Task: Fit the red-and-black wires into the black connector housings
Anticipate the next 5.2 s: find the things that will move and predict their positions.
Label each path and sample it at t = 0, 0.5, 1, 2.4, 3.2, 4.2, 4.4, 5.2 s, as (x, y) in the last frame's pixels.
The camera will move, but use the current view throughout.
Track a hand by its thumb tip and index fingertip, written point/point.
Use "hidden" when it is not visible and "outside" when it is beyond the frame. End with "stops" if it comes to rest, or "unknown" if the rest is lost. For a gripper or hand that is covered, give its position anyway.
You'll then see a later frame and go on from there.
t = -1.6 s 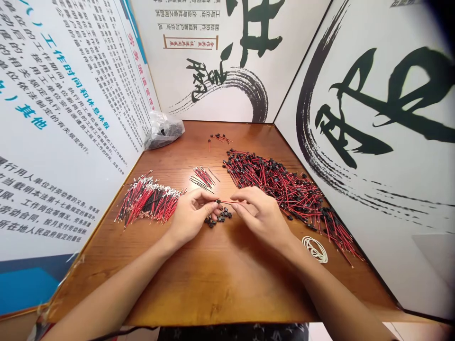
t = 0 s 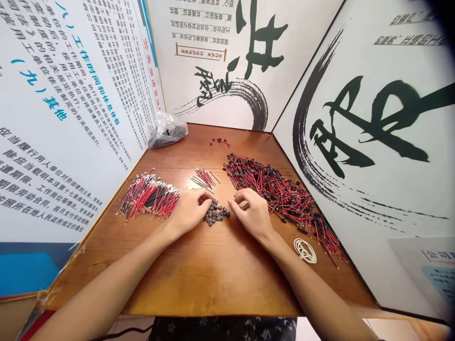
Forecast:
small black connector housing: hidden (209, 200) (210, 196) (209, 194) (224, 206) stops
thin black wire: hidden hidden hidden (220, 203) (231, 209) (232, 214) (239, 226) (235, 226)
left hand: (210, 199)/(215, 202) (205, 201)/(212, 204) (209, 197)/(214, 196) (210, 195)/(210, 192) (227, 207)/(222, 204) (227, 212)/(226, 211) (227, 212)/(226, 211) (225, 209)/(223, 209)
right hand: (233, 201)/(237, 206) (219, 207)/(217, 210) (212, 196)/(211, 200) (226, 206)/(225, 207) (231, 209)/(229, 215) (230, 213)/(229, 215) (228, 213)/(234, 203) (226, 208)/(239, 210)

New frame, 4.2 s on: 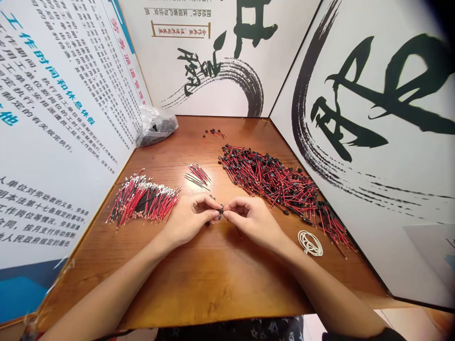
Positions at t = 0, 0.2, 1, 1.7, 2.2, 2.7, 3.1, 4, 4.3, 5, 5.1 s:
small black connector housing: (220, 210) (220, 211) (217, 211) (203, 194) (204, 196) (197, 190) (199, 200) (197, 197) (199, 197) (204, 198) (203, 198)
thin black wire: (228, 214) (236, 228) (231, 228) hidden hidden hidden hidden hidden hidden hidden hidden
thin red wire: hidden hidden hidden hidden hidden hidden (198, 172) (213, 194) (220, 203) stops
left hand: (222, 213)/(221, 212) (222, 213)/(221, 211) (219, 211)/(218, 210) (205, 197)/(205, 193) (206, 197)/(206, 193) (200, 193)/(199, 190) (200, 204)/(199, 203) (199, 201)/(197, 199) (201, 201)/(197, 197) (206, 200)/(208, 195) (207, 201)/(209, 194)
right hand: (225, 213)/(225, 215) (223, 215)/(229, 202) (220, 209)/(235, 210) unknown

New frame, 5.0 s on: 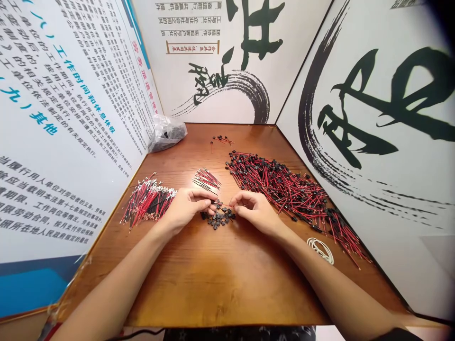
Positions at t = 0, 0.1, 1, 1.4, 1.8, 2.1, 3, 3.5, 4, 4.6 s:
small black connector housing: (213, 201) (212, 201) (225, 212) (226, 213) (225, 212) (221, 204) (212, 195) hidden hidden hidden
thin red wire: (227, 207) (227, 207) (232, 211) (232, 212) (231, 211) (228, 208) (223, 206) (269, 181) hidden hidden
left hand: (215, 203)/(217, 198) (216, 204)/(217, 197) (228, 214)/(227, 211) (229, 216)/(227, 216) (229, 215)/(226, 214) (222, 207)/(221, 203) (214, 198)/(211, 193) (211, 195)/(209, 191) (211, 201)/(213, 199) (190, 185)/(189, 183)
right hand: (235, 210)/(232, 208) (234, 210)/(231, 208) (230, 212)/(230, 214) (229, 214)/(229, 217) (228, 213)/(230, 216) (227, 211)/(228, 218) (222, 214)/(226, 227) (267, 179)/(266, 181) (240, 194)/(257, 204) (198, 186)/(206, 178)

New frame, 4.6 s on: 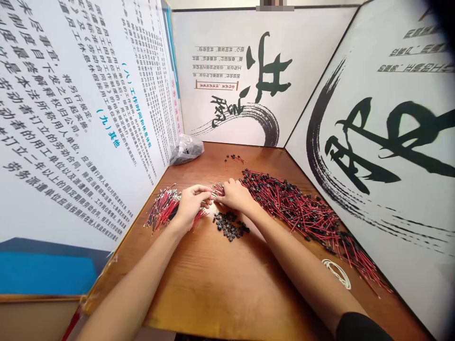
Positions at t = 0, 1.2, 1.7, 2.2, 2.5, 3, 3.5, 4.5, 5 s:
thin black wire: hidden (226, 189) (238, 212) (243, 217) (243, 217) (245, 215) stops
left hand: (213, 194)/(212, 192) (216, 198)/(216, 196) (230, 208)/(230, 206) (238, 217)/(242, 219) (240, 217)/(239, 218) (244, 215)/(238, 215) (242, 217)/(239, 217) (236, 218)/(240, 222) (237, 221)/(241, 226)
right hand: (216, 197)/(223, 191) (234, 191)/(233, 192) (243, 216)/(247, 218) (241, 221)/(237, 230) (240, 218)/(235, 218) (243, 210)/(245, 216) (241, 215)/(243, 219) (247, 216)/(247, 218) (243, 215)/(244, 216)

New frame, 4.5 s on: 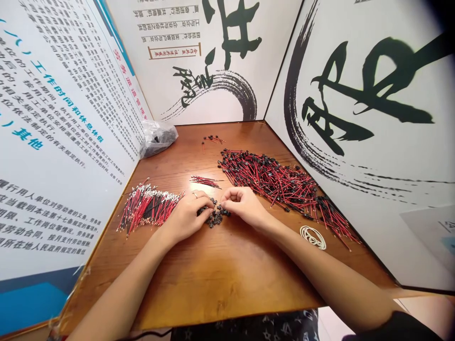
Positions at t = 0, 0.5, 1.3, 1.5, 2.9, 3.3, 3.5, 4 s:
left hand: (212, 208)/(216, 211) (214, 211)/(219, 215) (211, 199)/(217, 195) (212, 200)/(217, 196) (216, 206)/(213, 200) stops

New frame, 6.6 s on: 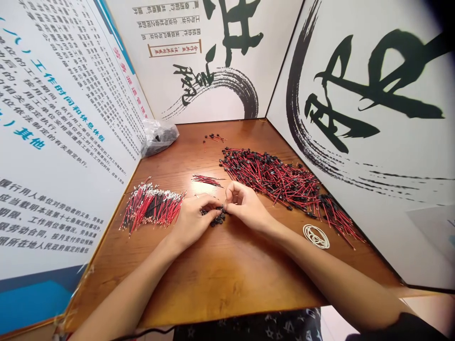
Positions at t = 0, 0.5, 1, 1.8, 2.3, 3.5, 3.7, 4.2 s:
small black connector housing: (222, 208) (221, 209) (219, 208) (211, 202) (213, 203) (223, 210) stops
thin red wire: hidden hidden (218, 182) (231, 189) (231, 195) (235, 205) stops
left hand: (219, 211)/(223, 209) (219, 210)/(223, 210) (215, 209)/(221, 209) (209, 203)/(212, 201) (212, 203)/(217, 202) (220, 212)/(223, 210) stops
right hand: (223, 205)/(230, 200) (222, 209)/(228, 202) (227, 183)/(225, 185) (235, 190)/(237, 194) (237, 196)/(239, 200) (232, 207)/(229, 211) stops

